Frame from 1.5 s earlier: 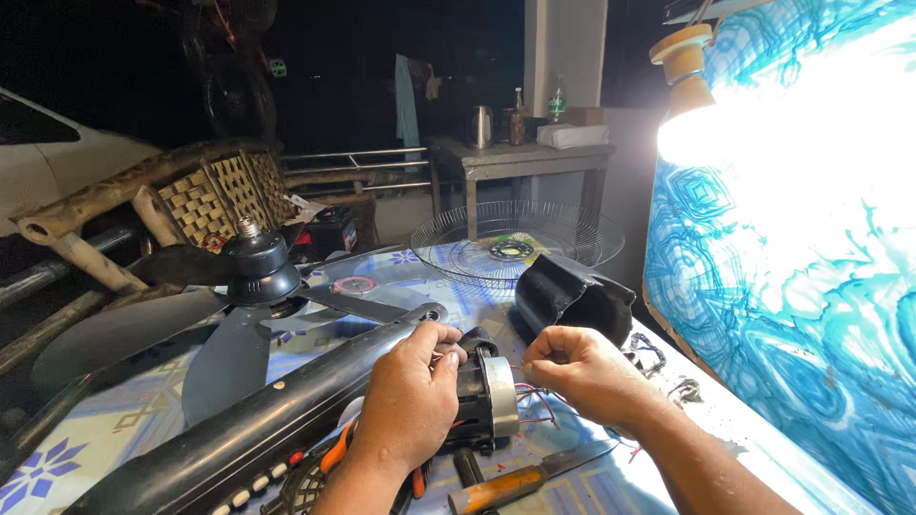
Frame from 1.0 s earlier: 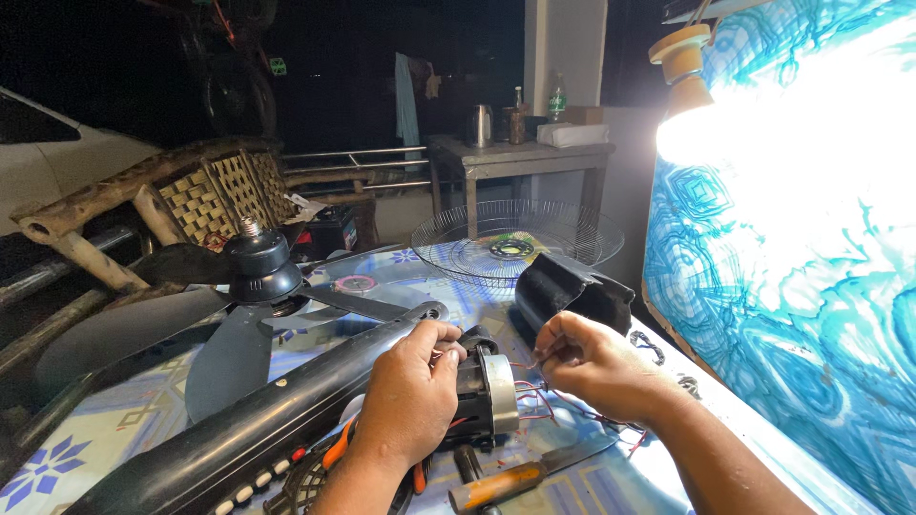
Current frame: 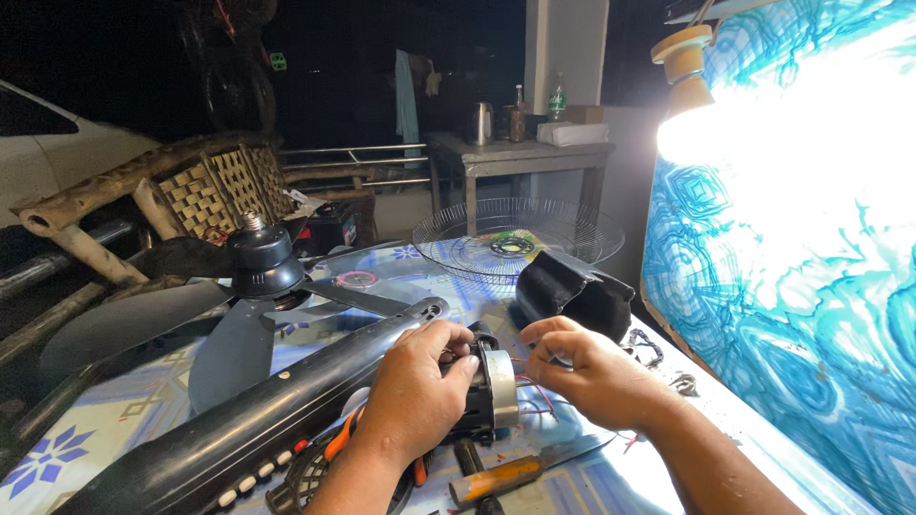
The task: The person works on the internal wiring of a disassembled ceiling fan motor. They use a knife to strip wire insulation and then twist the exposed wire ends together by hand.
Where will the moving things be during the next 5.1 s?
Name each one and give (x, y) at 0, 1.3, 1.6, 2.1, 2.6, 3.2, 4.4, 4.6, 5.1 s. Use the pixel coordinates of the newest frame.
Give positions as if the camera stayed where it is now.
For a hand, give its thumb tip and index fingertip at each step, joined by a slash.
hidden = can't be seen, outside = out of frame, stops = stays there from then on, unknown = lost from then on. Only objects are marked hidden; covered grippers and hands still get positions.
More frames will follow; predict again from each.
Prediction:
black and silver fan motor: (484, 389) (484, 389) (486, 390) (493, 369) (486, 341) stops
left hand: (472, 362)/(468, 344) (466, 360)/(466, 345) (472, 370)/(470, 351) (518, 371)/(492, 358) (530, 373)/(521, 355) (529, 373)/(523, 355) (523, 363)/(513, 355) stops
right hand: (526, 369)/(531, 375) (541, 429)/(527, 397) (534, 373)/(526, 363) (544, 348)/(532, 333) (534, 366)/(527, 355) (537, 367)/(526, 353) (530, 363)/(520, 358) stops

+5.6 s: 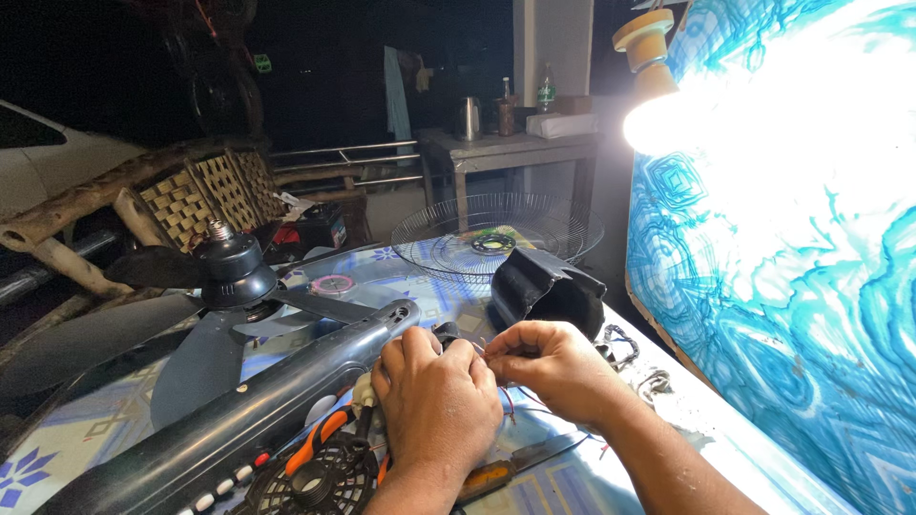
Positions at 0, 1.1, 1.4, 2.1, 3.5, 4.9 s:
right hand: (493, 368)/(487, 360) (492, 353)/(484, 362) (490, 350)/(485, 362) (489, 347)/(488, 364) (493, 368)/(490, 348) (495, 358)/(491, 371)

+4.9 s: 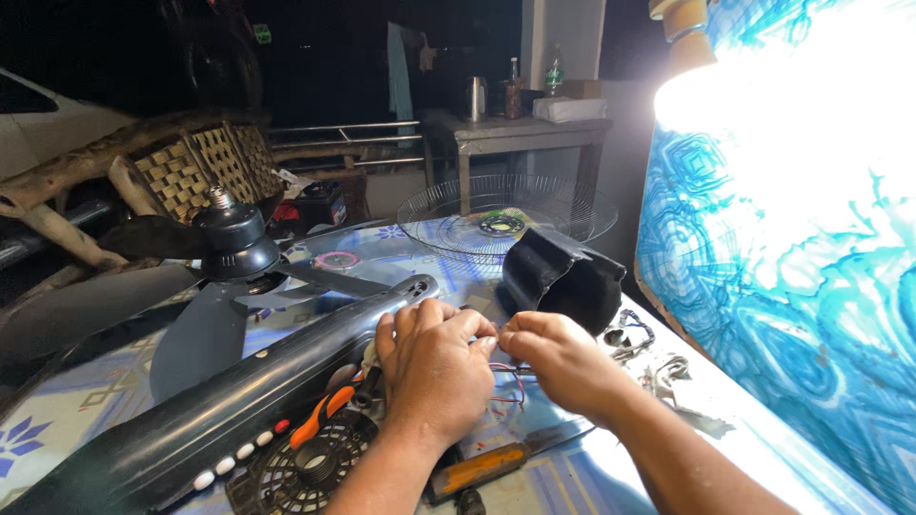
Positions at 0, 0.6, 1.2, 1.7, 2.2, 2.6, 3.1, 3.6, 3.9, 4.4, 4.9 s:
right hand: (506, 343)/(501, 355) (503, 347)/(503, 341) (504, 341)/(508, 324) (507, 343)/(509, 336) (502, 357)/(508, 334) (504, 348)/(506, 331) (503, 342)/(501, 355) (509, 344)/(498, 339) (508, 350)/(495, 343) (502, 338)/(486, 330) (501, 347)/(489, 341)

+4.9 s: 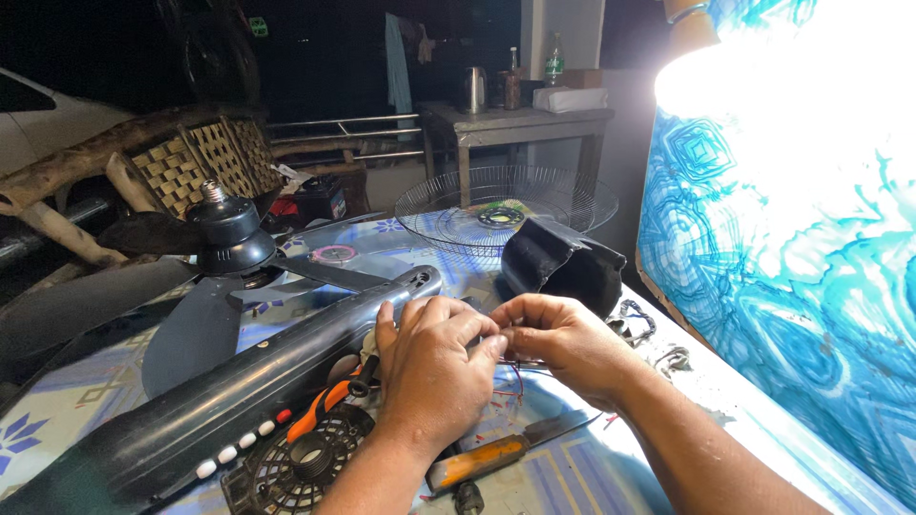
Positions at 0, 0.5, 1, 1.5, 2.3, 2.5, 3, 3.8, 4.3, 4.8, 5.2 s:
left hand: (499, 342)/(495, 333) (482, 324)/(480, 324) (492, 344)/(494, 332) (493, 346)/(484, 329) (494, 345)/(495, 342) (493, 343)/(496, 342) (498, 348)/(499, 343) (494, 343)/(493, 343) (491, 343)/(492, 344) (493, 344)/(491, 347) (404, 297)/(411, 282)
right hand: (500, 337)/(488, 332) (500, 338)/(492, 333) (501, 329)/(492, 321) (500, 329)/(500, 348) (511, 349)/(509, 342) (509, 349)/(501, 332) (508, 333)/(500, 350) (509, 336)/(498, 348) (511, 341)/(510, 333) (505, 315)/(500, 345) (500, 347)/(496, 345)

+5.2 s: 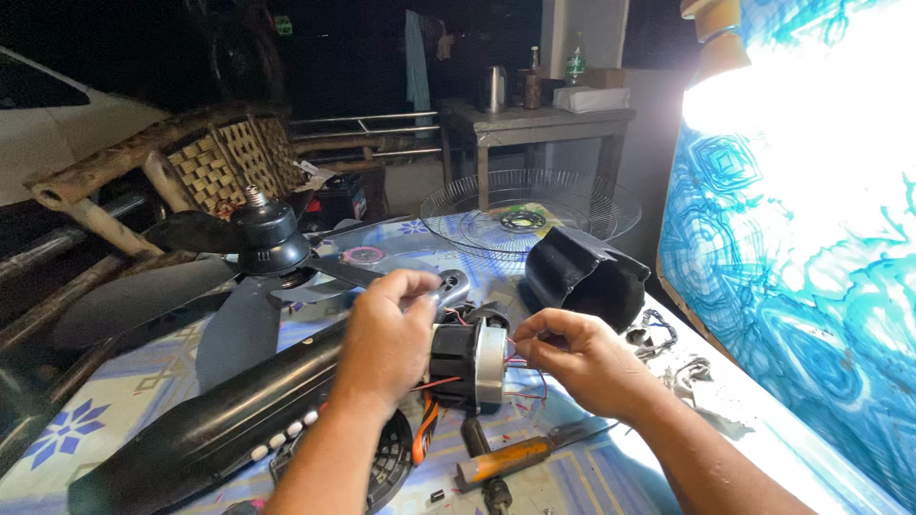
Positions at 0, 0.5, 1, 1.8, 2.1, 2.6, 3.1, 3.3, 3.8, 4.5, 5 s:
black and silver fan motor: (468, 363) (468, 363) (468, 363) (477, 385) (481, 384) (486, 378) (490, 370) (491, 370) (488, 374) (464, 370) (464, 370)
thin coloured motor wires: (515, 359) (515, 361) (528, 373) (475, 335) (483, 331) (487, 331) (491, 333) (494, 332) (491, 335) (454, 313) (447, 324)
left hand: (429, 298)/(436, 284) (408, 389)/(414, 366) (458, 362)/(433, 367) (492, 355)/(467, 351) (482, 331)/(472, 323) (483, 350)/(481, 341) (498, 348)/(485, 332) (490, 336)/(482, 339) (486, 345)/(483, 342) (436, 313)/(435, 320) (428, 318)/(425, 325)
right hand: (519, 348)/(514, 346) (520, 344)/(514, 342) (523, 344)/(519, 320) (486, 371)/(478, 347) (480, 361)/(478, 345) (497, 342)/(484, 327) (503, 339)/(499, 334) (500, 343)/(501, 339) (500, 342)/(502, 339) (487, 320)/(486, 303) (464, 319)/(465, 308)

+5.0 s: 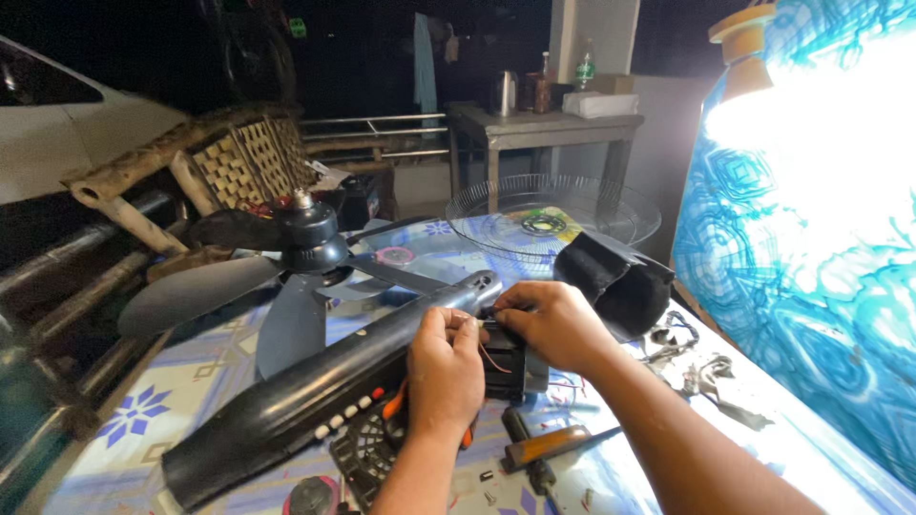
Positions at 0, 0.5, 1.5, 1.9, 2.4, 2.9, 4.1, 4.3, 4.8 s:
left hand: (471, 318)/(467, 325) (487, 328)/(485, 332) (495, 320)/(494, 317) (496, 319)/(493, 315) (493, 321)/(490, 321) stops

